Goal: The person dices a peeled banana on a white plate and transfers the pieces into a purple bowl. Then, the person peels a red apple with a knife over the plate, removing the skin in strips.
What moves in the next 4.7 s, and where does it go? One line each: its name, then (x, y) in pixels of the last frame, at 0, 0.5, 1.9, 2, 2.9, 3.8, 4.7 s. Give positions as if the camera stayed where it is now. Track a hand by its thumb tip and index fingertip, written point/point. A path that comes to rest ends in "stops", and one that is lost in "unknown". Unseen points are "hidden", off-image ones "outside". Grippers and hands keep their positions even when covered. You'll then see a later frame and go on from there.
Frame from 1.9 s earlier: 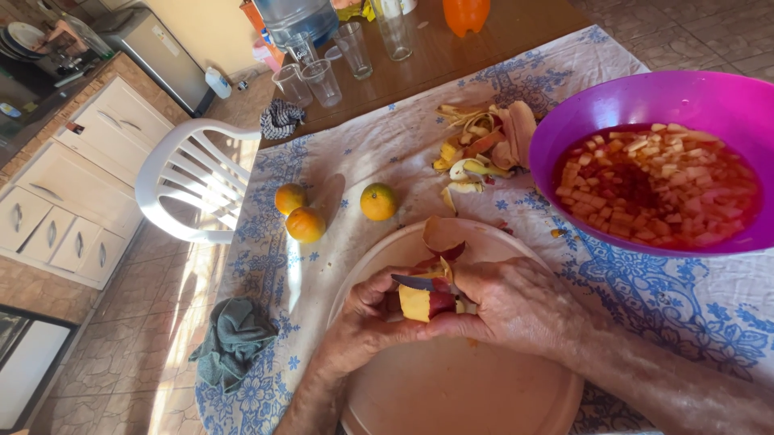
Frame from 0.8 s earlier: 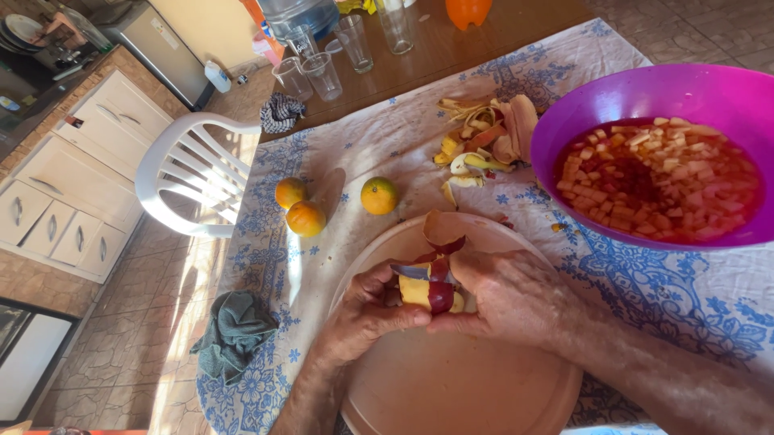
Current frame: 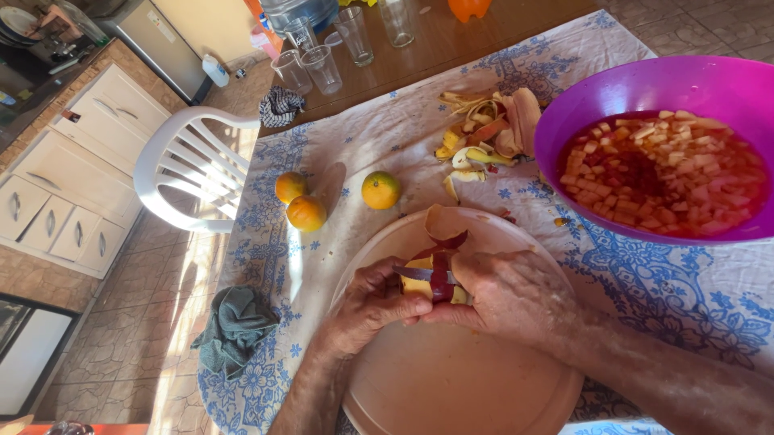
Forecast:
paring knife: (426, 275) (426, 258) (425, 266) (429, 259) (425, 281) (424, 286) (426, 252)
left hand: (429, 307)/(428, 282) (426, 313)/(430, 267) (424, 305)/(431, 264) (427, 311)/(434, 264) (423, 310)/(425, 257) (416, 298)/(422, 260) (436, 324)/(416, 265)
right hand: (422, 321)/(455, 277) (429, 313)/(474, 283) (428, 322)/(465, 278) (430, 318)/(469, 276) (429, 321)/(466, 285) (426, 311)/(441, 280) (424, 322)/(466, 288)

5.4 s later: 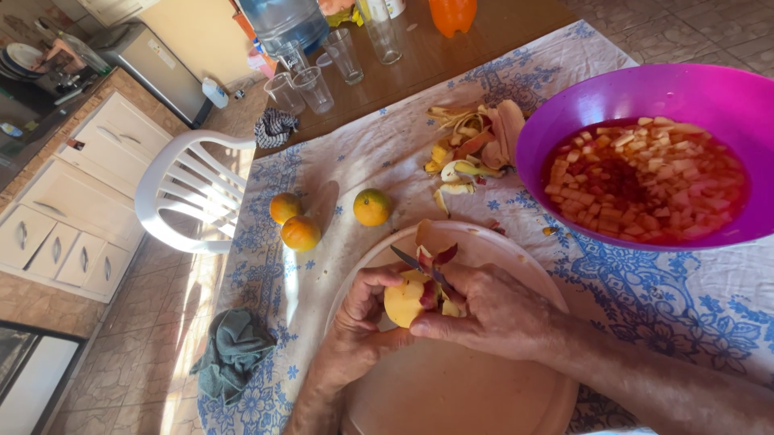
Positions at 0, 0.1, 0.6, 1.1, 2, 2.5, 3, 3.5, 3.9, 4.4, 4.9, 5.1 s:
red apple: (409, 300) (408, 299) (409, 298) (410, 302) (413, 311) (415, 316) (418, 317) (421, 313) (420, 309) (413, 302) (414, 312) (416, 315)
paring knife: (418, 266) (418, 265) (416, 267) (412, 275) (410, 285) (411, 288) (413, 295) (414, 293) (413, 290) (415, 299) (414, 278) (413, 286)
left hand: (421, 333)/(401, 286) (421, 332)/(401, 286) (422, 334)/(400, 285) (423, 337)/(400, 285) (409, 335)/(410, 283) (398, 322)/(421, 284) (393, 310)/(423, 278) (404, 326)/(440, 277) (398, 318)/(418, 284) (399, 309)/(422, 277) (404, 340)/(411, 284) (405, 340)/(420, 286)
right hand: (416, 323)/(433, 302) (416, 322)/(431, 300) (416, 322)/(436, 305) (418, 327)/(442, 295) (422, 350)/(448, 296) (422, 360)/(456, 293) (420, 361)/(442, 290) (418, 346)/(438, 300) (421, 341)/(451, 301) (417, 324)/(459, 306) (421, 347)/(457, 300) (423, 350)/(442, 295)

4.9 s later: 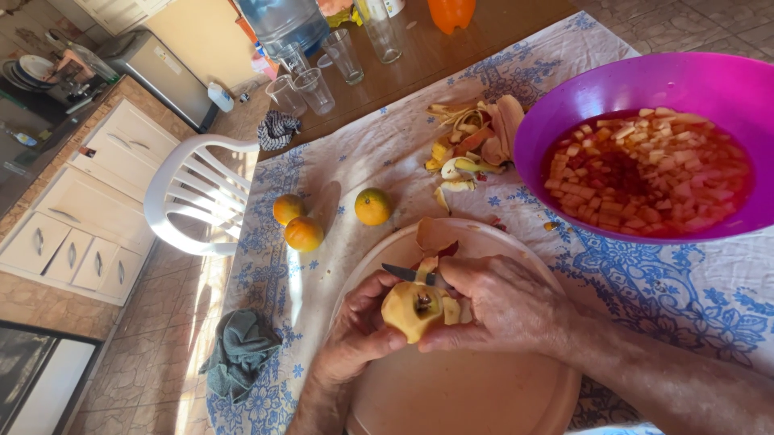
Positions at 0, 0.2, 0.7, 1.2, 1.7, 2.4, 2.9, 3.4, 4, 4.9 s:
red apple: (412, 309) (415, 313) (417, 313) (412, 310) (411, 293) (409, 292) (410, 293) (410, 292) (413, 293) (405, 285)
paring knife: (414, 275) (412, 284) (413, 279) (409, 285) (408, 272) (416, 265) (414, 265) (410, 276) (415, 269) (421, 238)
left hand: (402, 338)/(410, 282) (403, 338)/(419, 284) (404, 340)/(419, 283) (402, 334)/(416, 280) (399, 319)/(410, 278) (428, 320)/(396, 264) (430, 322)/(404, 269) (426, 320)/(406, 272) (424, 319)/(400, 272) (426, 307)/(396, 258)
right hand: (421, 344)/(457, 297) (422, 347)/(441, 292) (424, 351)/(443, 294) (421, 343)/(441, 295) (416, 321)/(447, 292) (415, 317)/(460, 287) (415, 318)/(456, 285) (416, 320)/(452, 286) (415, 315)/(451, 274) (440, 265)/(441, 233)

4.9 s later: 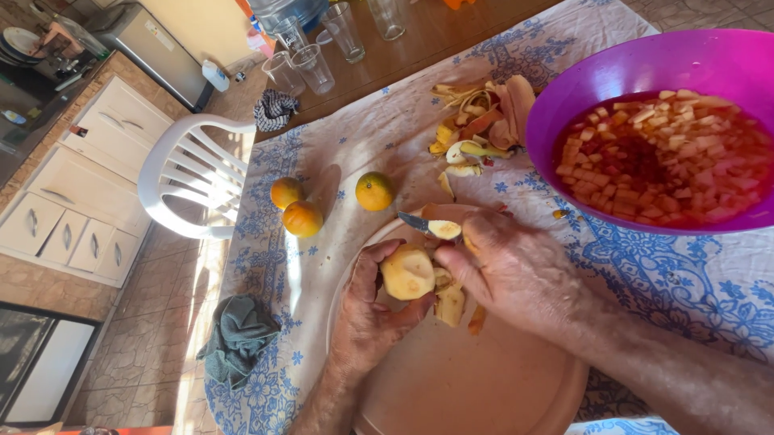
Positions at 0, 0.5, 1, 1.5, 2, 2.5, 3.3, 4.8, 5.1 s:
paring knife: (426, 225) (429, 237) (425, 244) (417, 262) (416, 257) (415, 265) (415, 268) (411, 275) (425, 247)
left hand: (429, 297)/(398, 246) (435, 302)/(393, 253) (436, 310)/(401, 253) (437, 313)/(418, 257) (440, 314)/(409, 260) (440, 313)/(410, 261) (439, 314)/(407, 262) (433, 304)/(396, 251) (428, 300)/(389, 245)
right hand: (445, 254)/(447, 220) (445, 253)/(467, 247) (421, 290)/(469, 268) (421, 305)/(457, 277) (421, 307)/(461, 277) (422, 305)/(455, 283) (422, 305)/(453, 284) (424, 292)/(454, 278) (458, 252)/(471, 255)

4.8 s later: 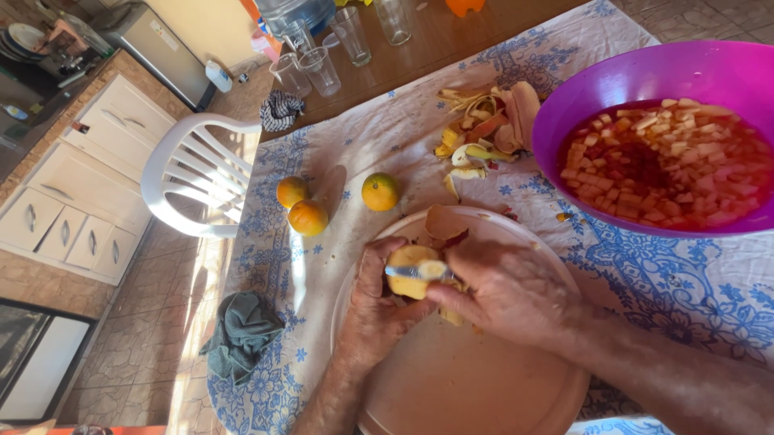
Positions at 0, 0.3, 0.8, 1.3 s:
paring knife: (420, 272) (434, 244) (438, 258) (426, 276)
right hand: (432, 289)/(462, 276) (466, 249)/(479, 253) (436, 277)/(483, 267) (431, 276)/(476, 274)

